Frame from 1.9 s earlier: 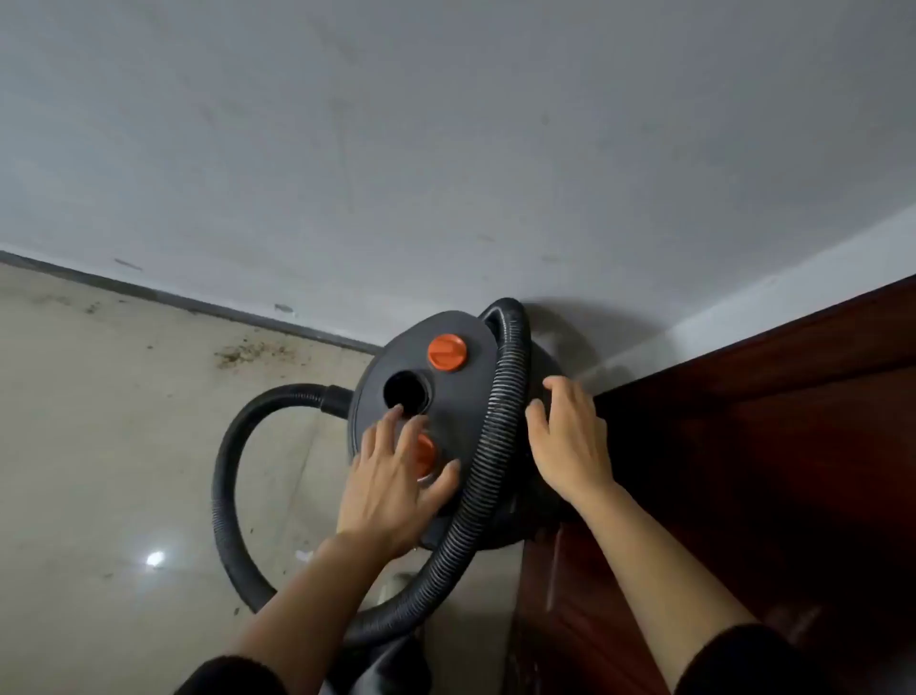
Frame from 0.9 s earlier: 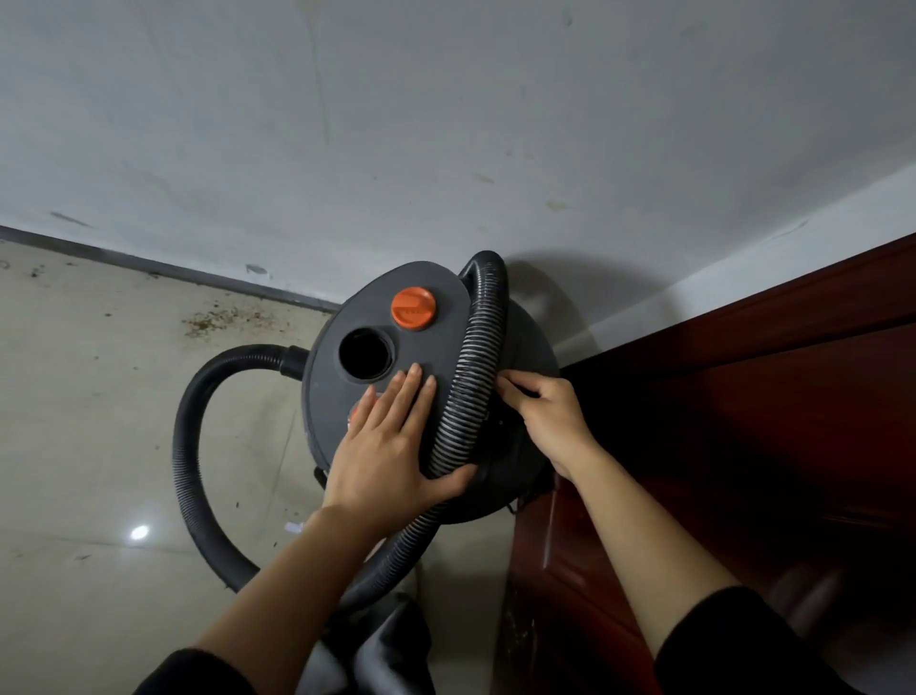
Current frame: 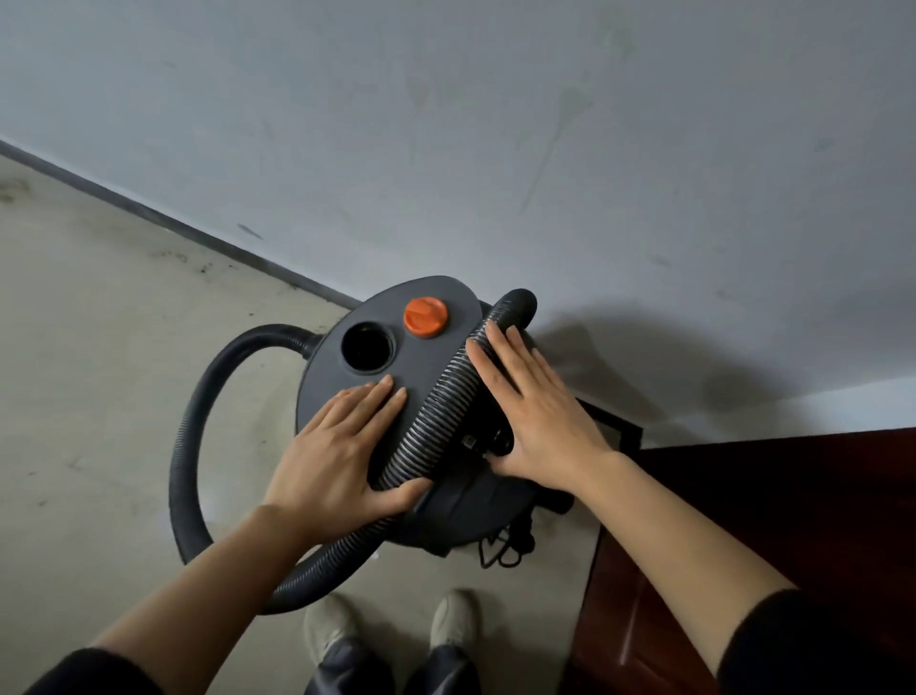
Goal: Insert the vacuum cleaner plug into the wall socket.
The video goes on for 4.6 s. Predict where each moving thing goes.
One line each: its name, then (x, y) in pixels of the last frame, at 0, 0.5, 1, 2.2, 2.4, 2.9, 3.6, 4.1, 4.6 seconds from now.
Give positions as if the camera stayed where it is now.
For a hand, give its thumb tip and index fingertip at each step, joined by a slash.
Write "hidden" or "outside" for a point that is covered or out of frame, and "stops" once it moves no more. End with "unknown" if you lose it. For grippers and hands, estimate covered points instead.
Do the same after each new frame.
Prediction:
gray canister vacuum cleaner: (429, 416) (330, 404) (203, 395) outside outside outside outside outside outside
black ribbed vacuum hose: (426, 433) (315, 419) (153, 412) outside outside outside outside outside outside
left hand: (431, 474)/(401, 399) (336, 475)/(296, 394) (199, 461)/(156, 387) outside outside outside outside outside outside
right hand: (485, 455)/(474, 339) (397, 429)/(348, 318) (257, 407)/(175, 294) outside outside outside outside outside outside

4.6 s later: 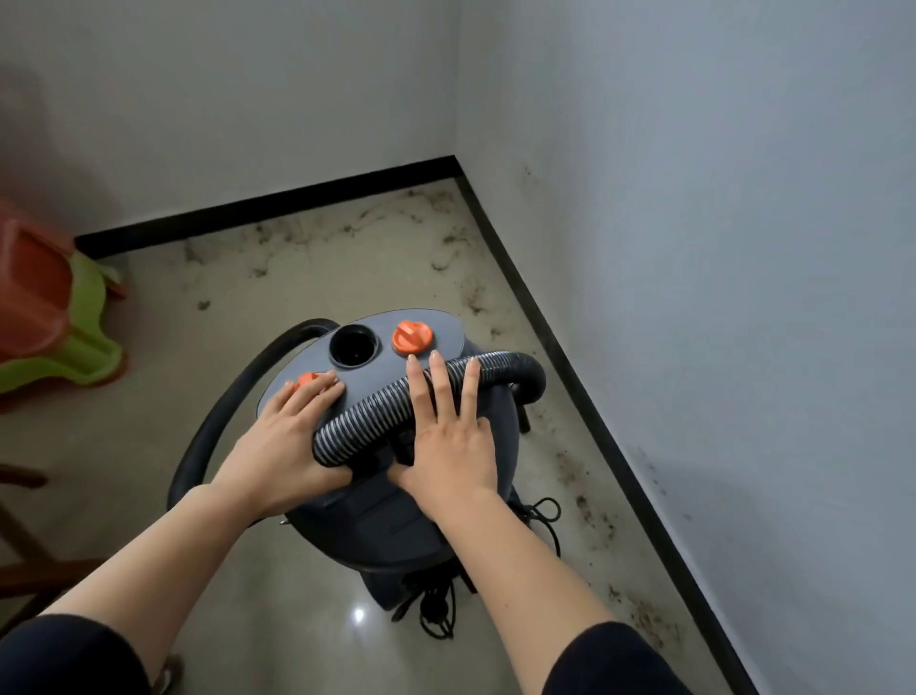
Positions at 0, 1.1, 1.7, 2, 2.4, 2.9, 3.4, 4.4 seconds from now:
gray canister vacuum cleaner: (389, 444) (219, 293) (175, 291) (184, 285) stops
black ribbed vacuum hose: (365, 420) (236, 336) (220, 335) (119, 318) stops
black power cord with plug: (437, 602) (437, 602) (437, 602) (437, 602) (293, 327) (285, 330) (334, 302) (319, 287)
left hand: (354, 470)/(343, 376) (111, 232)/(119, 199) (81, 237)/(63, 211) (116, 236)/(66, 178) (219, 291)/(225, 294) (240, 333)/(239, 337) (282, 285)/(282, 305) (255, 299)/(255, 306)
right hand: (383, 452)/(417, 354) (167, 215)/(158, 152) (121, 209)/(91, 143) (199, 190)/(197, 155) (288, 279)/(289, 273) (261, 252)/(262, 254) (318, 198)/(329, 212) (321, 191)/(311, 202)

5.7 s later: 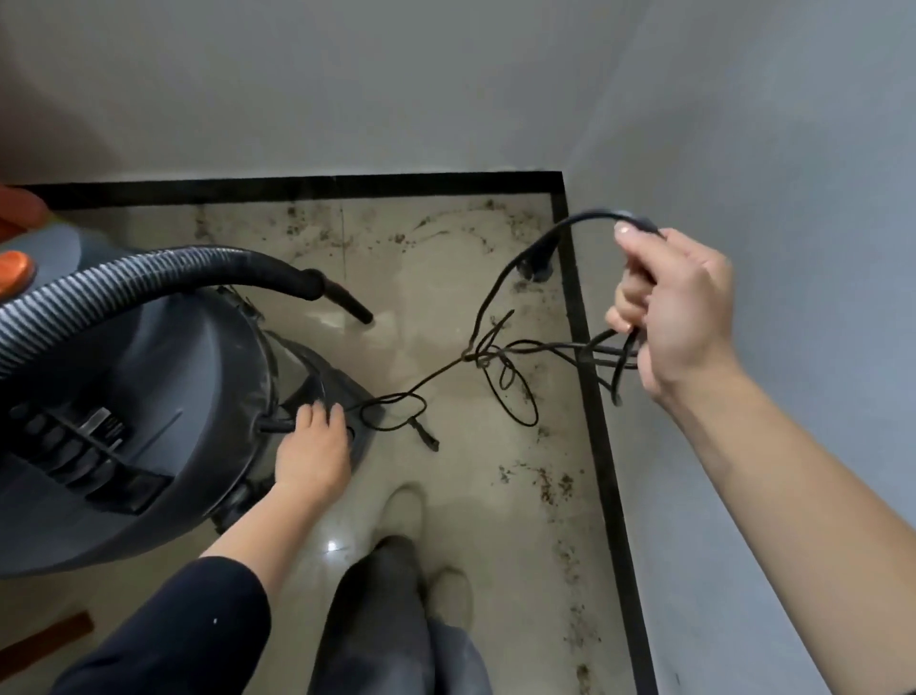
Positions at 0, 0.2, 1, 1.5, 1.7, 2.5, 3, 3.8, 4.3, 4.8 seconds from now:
black power cord with plug: (494, 344) (489, 325) (623, 131) outside outside outside (601, 117) (535, 229) (541, 317) (567, 310)
left hand: (342, 442)/(329, 400) (392, 426)/(370, 427) (320, 96)/(316, 133) (591, 202)/(540, 131) (695, 56)/(679, 123) outside (334, 71)/(338, 96) (355, 162)/(350, 149) (528, 337)/(515, 346) (535, 299)/(519, 306)
right hand: (614, 234)/(648, 267) (673, 152)/(694, 175) outside outside unknown

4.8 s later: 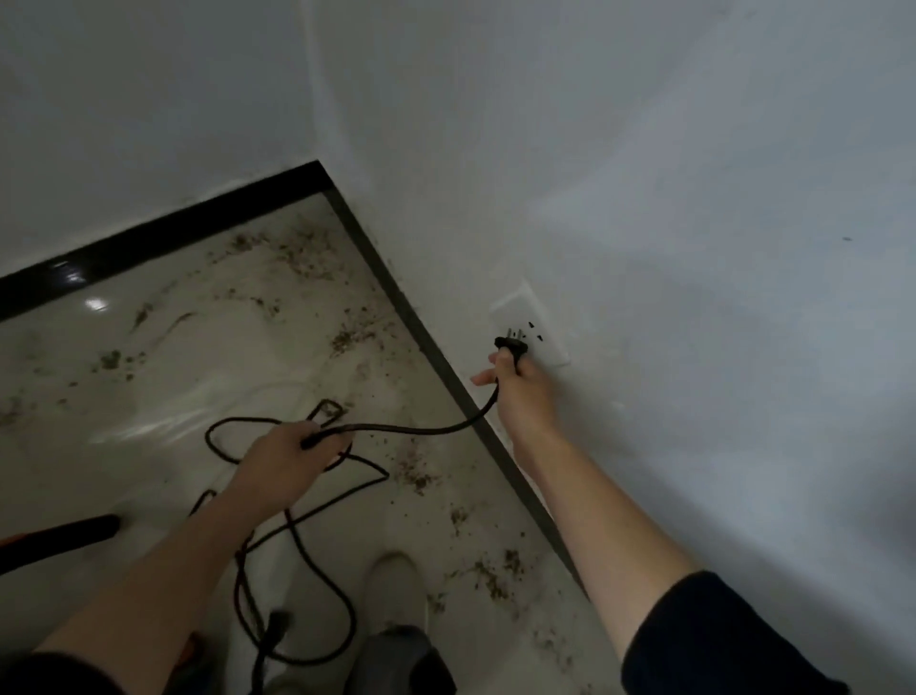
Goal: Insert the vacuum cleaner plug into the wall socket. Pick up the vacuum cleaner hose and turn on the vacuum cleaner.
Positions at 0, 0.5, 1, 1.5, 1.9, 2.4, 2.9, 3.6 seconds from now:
black power cord with plug: (408, 430) (410, 387) (410, 398) (411, 386) (422, 378) (407, 380) (302, 432) (288, 442)
left hand: (350, 427)/(327, 461) (325, 365)/(327, 389) (337, 380)/(337, 398) (347, 376)/(341, 396) (367, 374)/(360, 399) (343, 401)/(343, 402) (139, 442)/(181, 424) (223, 467)/(231, 487)
right hand: (504, 347)/(478, 371) (499, 350)/(478, 345) (510, 349)/(488, 342) (513, 342)/(491, 339) (520, 336)/(498, 339) (522, 333)/(501, 341) (297, 497)/(322, 462) (348, 419)/(334, 434)

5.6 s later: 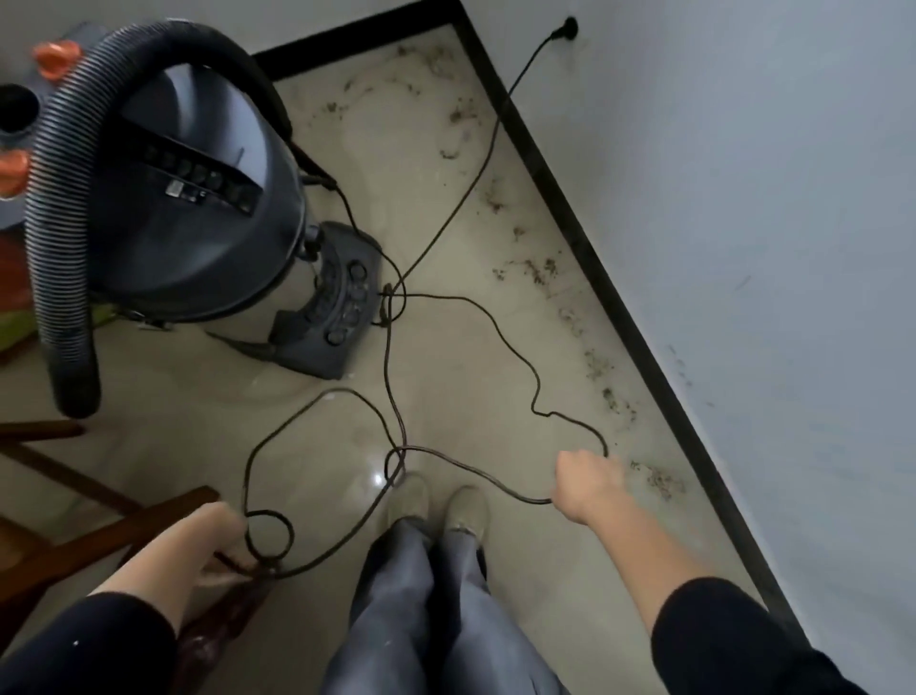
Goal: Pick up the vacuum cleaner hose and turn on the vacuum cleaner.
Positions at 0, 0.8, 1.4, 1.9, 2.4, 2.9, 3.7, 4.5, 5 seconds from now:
gray canister vacuum cleaner: (179, 193) (179, 193) (162, 195) (245, 199) (368, 268) (471, 306) outside stops
black ribbed vacuum hose: (60, 165) (60, 165) (81, 144) (196, 166) (359, 266) (497, 306) (190, 20) outside outside
black power cord with plug: (398, 387) (525, 101) stops
left hand: (258, 548)/(245, 552) (228, 217)/(240, 223) (100, 168)/(42, 144) (207, 192)/(167, 164) (378, 304)/(349, 269) (503, 351)/(480, 338) (116, 134)/(111, 85) outside (96, 54)/(122, 32)
right hand: (565, 479)/(563, 472) (358, 237)/(355, 250) (131, 156)/(178, 159) (236, 185)/(276, 189) (400, 282)/(419, 273) (551, 252)/(537, 262) outside outside outside

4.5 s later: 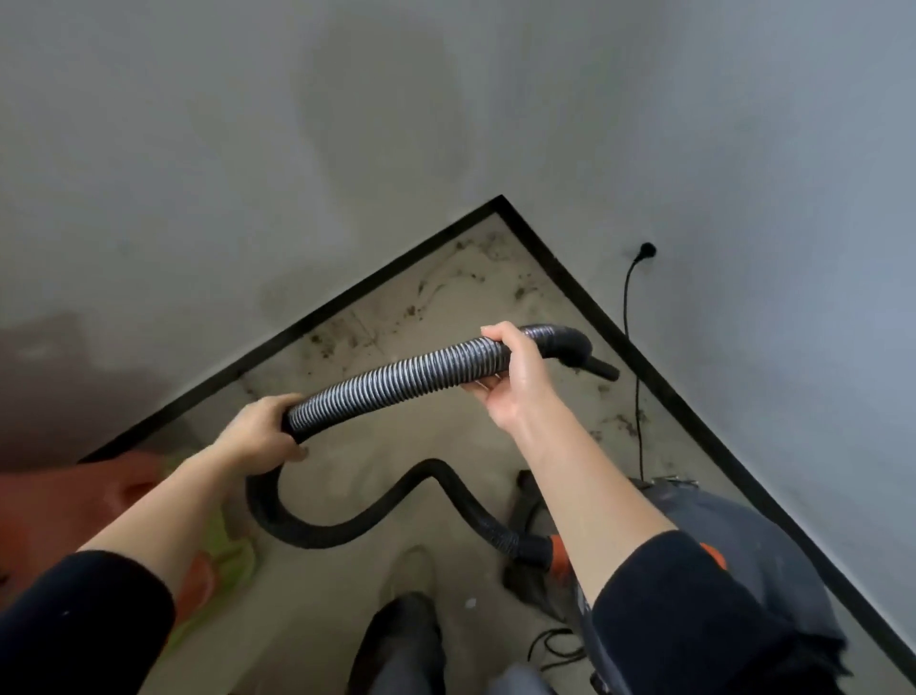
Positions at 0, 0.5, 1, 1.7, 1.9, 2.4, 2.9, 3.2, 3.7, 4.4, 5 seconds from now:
black ribbed vacuum hose: (386, 384) (430, 388) (461, 332) (523, 368) (522, 393) (537, 406) (543, 463) (564, 473) (602, 542) (634, 632) (628, 613)
orange vacuum control knob: (713, 556) (713, 556) (713, 556) (713, 556) (713, 556) (713, 556) (713, 556) (713, 556) (713, 556) (703, 561) (692, 554)
left hand: (302, 455)/(315, 411) (348, 458)/(353, 421) (392, 435)/(396, 401) (488, 258)/(498, 286) (491, 284)/(499, 298) (509, 320)/(507, 330) (526, 369)/(502, 369) (549, 391)/(522, 389) (573, 415)/(551, 414) (616, 473)/(596, 470) (605, 462)/(585, 459)
right hand: (475, 334)/(480, 339) (488, 330)/(490, 329) (512, 262)/(517, 259) (516, 388)/(504, 365) (492, 408)/(505, 396) (526, 448)/(545, 429) (524, 519)/(548, 508) (552, 503)/(575, 498) (621, 558)/(632, 539) (701, 556)/(730, 566) (688, 551)/(705, 540)

